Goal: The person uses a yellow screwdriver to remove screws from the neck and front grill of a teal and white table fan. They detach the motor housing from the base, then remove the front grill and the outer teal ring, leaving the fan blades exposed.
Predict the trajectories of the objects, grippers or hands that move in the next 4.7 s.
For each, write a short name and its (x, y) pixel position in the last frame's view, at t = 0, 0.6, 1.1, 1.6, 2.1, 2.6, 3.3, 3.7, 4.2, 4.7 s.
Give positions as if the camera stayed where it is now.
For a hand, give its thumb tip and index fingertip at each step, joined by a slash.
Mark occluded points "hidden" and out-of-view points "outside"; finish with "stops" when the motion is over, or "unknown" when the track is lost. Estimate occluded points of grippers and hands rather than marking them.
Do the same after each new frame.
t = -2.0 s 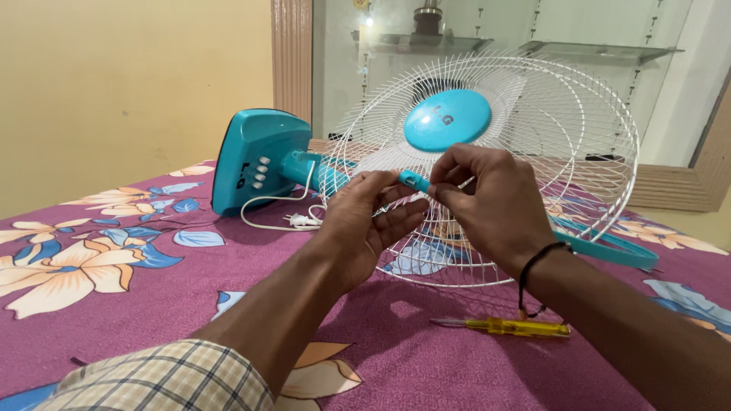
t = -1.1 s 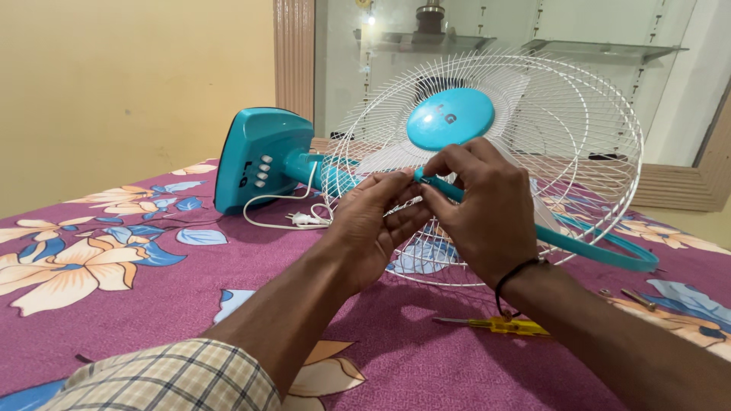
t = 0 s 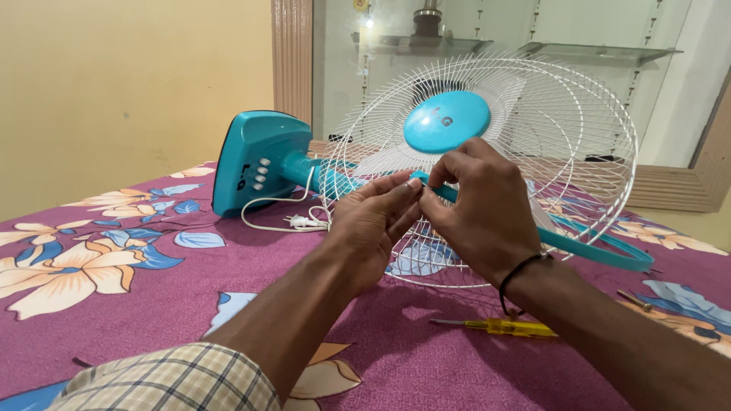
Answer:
teal plastic outer ring: (577, 248) (578, 258) (576, 258) (576, 260) (588, 274) (565, 232) (567, 249) (565, 264) (573, 261) (582, 259)
left hand: (410, 186)/(412, 178) (411, 186)/(413, 178) (413, 189)/(406, 179) (413, 189)/(414, 179) (413, 187)/(411, 179) (383, 176)/(381, 174) (396, 177)/(392, 177) (406, 184)/(405, 171) (403, 183)/(409, 176) (394, 181)/(398, 172)
right hand: (423, 191)/(440, 189) (424, 197)/(440, 191) (422, 196)/(440, 191) (430, 194)/(444, 192) (431, 205)/(441, 208) (415, 208)/(428, 208) (409, 189)/(418, 183) (413, 191)/(431, 182) (428, 189)/(440, 187) (435, 203)/(457, 204)

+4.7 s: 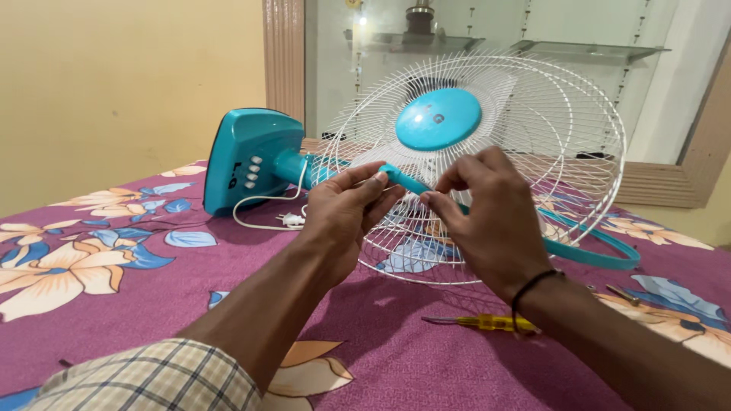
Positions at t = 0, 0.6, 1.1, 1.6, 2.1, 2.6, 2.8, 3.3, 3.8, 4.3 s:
teal plastic outer ring: (565, 251) (468, 278) (471, 269) (468, 246) (477, 235) (497, 229) (500, 234) (496, 266) (491, 253) (516, 238)
small silver screw: (416, 199) (438, 211) (485, 233) (465, 271) (502, 259) (615, 284) (623, 292) hidden hidden hidden
left hand: (381, 178)/(386, 170) (402, 199)/(403, 199) (368, 184)/(380, 202) (380, 197)/(377, 180) (391, 201)/(397, 189) (361, 180)/(364, 174) (360, 183)/(360, 174) (360, 192)/(358, 182) (385, 199)/(384, 186) (388, 181)/(355, 188)
right hand: (422, 200)/(443, 200) (447, 202)/(457, 224) (496, 225)/(497, 226) (479, 286)/(481, 281) (521, 265)/(515, 264) (632, 294)/(637, 299) (638, 300)/(646, 296) (616, 288)/(613, 303) (527, 246)/(506, 269) (528, 227)/(511, 235)

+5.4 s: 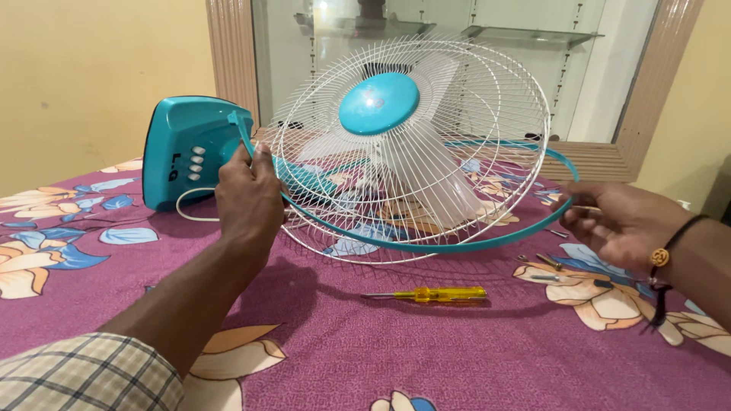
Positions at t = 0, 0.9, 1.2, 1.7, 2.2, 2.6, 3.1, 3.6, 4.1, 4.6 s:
teal plastic outer ring: (434, 248) (455, 212) (439, 205) (422, 227) (425, 253) (432, 262) (435, 260) (445, 284) (455, 283) (458, 281)
left hand: (262, 145)/(277, 160) (376, 175)/(317, 156) (338, 165)/(328, 169) (310, 180)/(262, 167) (268, 171)/(265, 184) (271, 170)/(262, 171) (267, 157)/(217, 120) (293, 185)/(262, 146) (295, 188)/(265, 165) (270, 190)/(246, 191)
right hand: (577, 190)/(575, 202) (551, 188)/(549, 193) (518, 182)/(529, 178) (494, 196)/(512, 178) (526, 205)/(568, 172) (538, 213)/(554, 177) (545, 219)/(563, 183) (554, 222)/(559, 187) (577, 232)/(577, 203) (593, 229)/(604, 187)

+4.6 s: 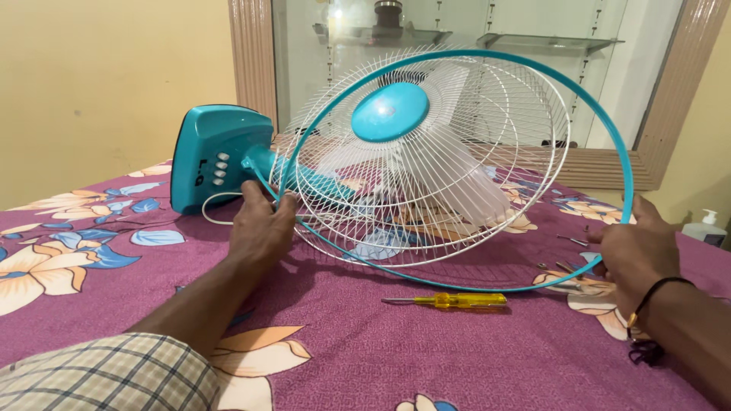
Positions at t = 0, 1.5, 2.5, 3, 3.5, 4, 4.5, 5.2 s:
teal plastic outer ring: (474, 288) (535, 247) (689, 318) (646, 273) (631, 270) (621, 276) (675, 218) (625, 199)
left hand: (290, 196)/(266, 197) (387, 137)/(394, 143) (592, 224)/(576, 290) (581, 260)/(615, 282) (599, 238)/(619, 303) (569, 274)/(518, 292) (586, 301)/(543, 277) (580, 294)/(547, 278)
right hand: (612, 236)/(623, 194) (678, 204)/(658, 217) outside (706, 259)/(711, 269) (699, 259)/(706, 262) (663, 260)/(681, 269) (586, 273)/(606, 292) (615, 266)/(634, 239)

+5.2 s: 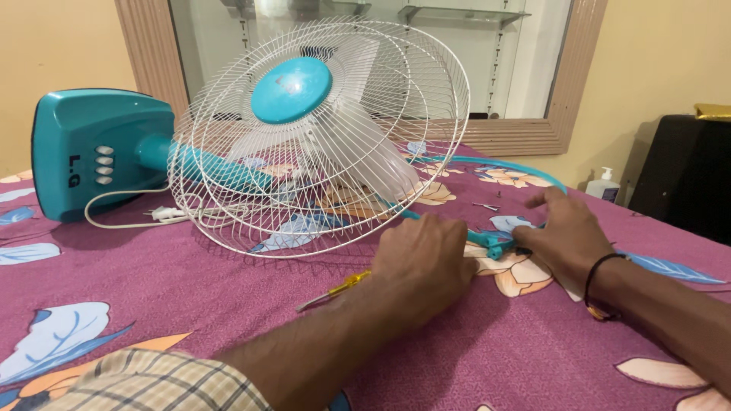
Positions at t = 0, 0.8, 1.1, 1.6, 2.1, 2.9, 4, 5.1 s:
white front grill with teal cap: (296, 100) (296, 100) (296, 100) (296, 100) (296, 100) (293, 94) (323, 101) (332, 103)
left hand: (476, 266)/(449, 253) (462, 247)/(447, 234) (457, 238)/(445, 230) (456, 210)/(450, 190) (263, 121)/(254, 101) (186, 170)/(153, 206) (243, 158)/(246, 180) (243, 164)/(239, 198)
right hand: (516, 234)/(532, 206) (530, 244)/(535, 237) (502, 255)/(510, 248) (507, 230)/(512, 219) (442, 148)/(444, 119) (403, 125)/(448, 157) (436, 119)/(423, 140) (437, 161)/(439, 173)

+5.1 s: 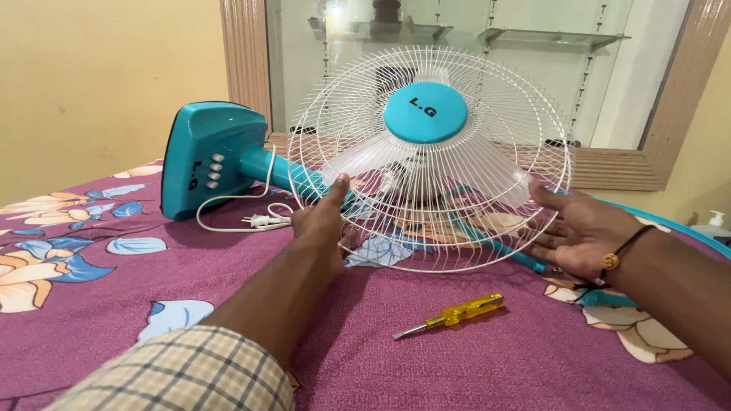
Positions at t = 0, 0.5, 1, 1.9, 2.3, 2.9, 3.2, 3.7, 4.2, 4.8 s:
white front grill with teal cap: (426, 123) (428, 120) (410, 114) (457, 35) (595, 84) (474, 140) (458, 147) (407, 182) (415, 211) (408, 211)
yellow screwdriver: (453, 315) (453, 315) (453, 315) (559, 176) (627, 145) (650, 189) (621, 215) (597, 225) (628, 275) (654, 215)
left hand: (344, 179)/(331, 210) (335, 175)/(311, 201) (296, 166)/(300, 170) (302, 24)/outside outside (426, 153)/(413, 166) (413, 217)/(404, 198) (389, 189)/(359, 191) (391, 198)/(349, 177) (383, 215)/(350, 179)
right hand: (539, 188)/(536, 200) (548, 193)/(537, 203) (532, 208)/(522, 219) (526, 180)/(523, 202) (715, 80)/(581, 119) outside/(633, 180) (626, 169)/(589, 199) (558, 244)/(547, 240) (590, 281)/(569, 279) (593, 237)/(610, 245)

